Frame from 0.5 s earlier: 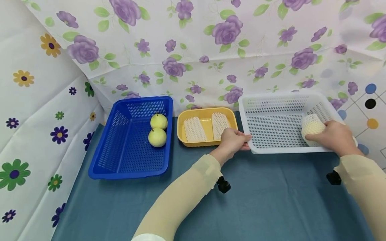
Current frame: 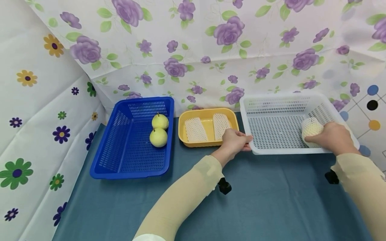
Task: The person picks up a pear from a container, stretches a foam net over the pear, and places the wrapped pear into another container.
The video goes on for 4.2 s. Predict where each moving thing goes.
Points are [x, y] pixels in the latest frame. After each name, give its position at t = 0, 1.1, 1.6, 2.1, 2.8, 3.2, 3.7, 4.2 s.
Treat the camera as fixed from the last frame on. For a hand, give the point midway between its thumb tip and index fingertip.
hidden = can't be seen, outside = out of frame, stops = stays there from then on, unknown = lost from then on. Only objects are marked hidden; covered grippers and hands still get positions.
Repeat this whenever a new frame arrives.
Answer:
right hand: [306, 139] [305, 134] [305, 130] [304, 130] [306, 129] [305, 129] [305, 122] [294, 117]

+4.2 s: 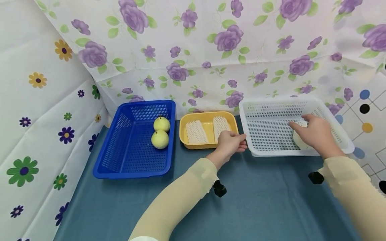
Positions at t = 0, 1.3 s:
left hand: [242, 136] [207, 136]
right hand: [291, 120] [250, 130]

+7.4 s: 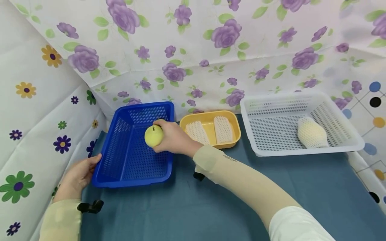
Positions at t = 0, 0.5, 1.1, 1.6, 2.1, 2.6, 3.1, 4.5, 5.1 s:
yellow-green pear: [154, 136] [184, 129] [206, 136] [212, 138] [213, 146] [215, 150] [215, 155] [220, 169] [219, 169]
right hand: [152, 136] [180, 129] [201, 134] [208, 136] [209, 145] [210, 149] [212, 155] [216, 168] [218, 168]

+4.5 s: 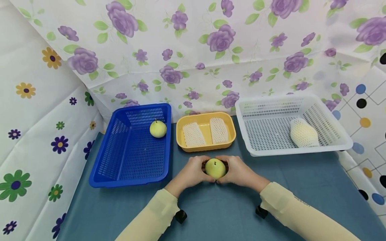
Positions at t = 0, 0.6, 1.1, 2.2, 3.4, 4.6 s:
white foam net sleeve: [219, 131] [219, 131] [219, 131] [219, 131] [215, 128] [218, 122]
left hand: [213, 169] [211, 167] [205, 153] [189, 140] [190, 146] [194, 149]
right hand: [212, 168] [214, 167] [217, 158] [218, 130] [215, 135] [218, 121]

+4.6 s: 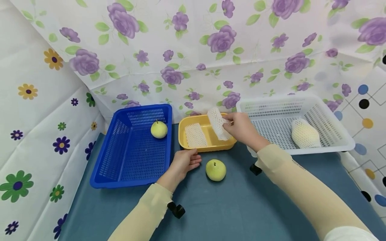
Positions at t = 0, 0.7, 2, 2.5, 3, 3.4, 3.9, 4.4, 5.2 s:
white foam net sleeve: [218, 124] [218, 134] [214, 128] [214, 122] [215, 120] [216, 121] [224, 125] [224, 129] [223, 133]
left hand: [195, 149] [213, 140] [209, 135] [205, 133] [208, 135] [212, 139] [212, 137] [214, 140] [213, 136]
right hand: [219, 122] [218, 133] [220, 131] [220, 132] [222, 130] [227, 126] [222, 131] [225, 134] [226, 127]

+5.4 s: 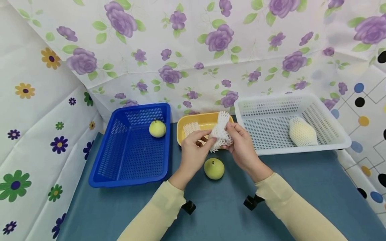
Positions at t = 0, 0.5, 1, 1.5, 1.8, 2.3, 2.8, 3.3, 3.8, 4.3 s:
white foam net sleeve: [221, 131] [212, 120] [209, 118] [208, 119] [215, 125] [210, 121] [211, 122] [212, 124] [213, 128] [211, 130]
left hand: [211, 134] [206, 132] [202, 131] [202, 132] [203, 131] [207, 133] [203, 131] [206, 130] [206, 133] [204, 134]
right hand: [223, 127] [223, 130] [224, 131] [221, 129] [220, 130] [225, 126] [217, 129] [214, 132] [216, 134] [215, 137]

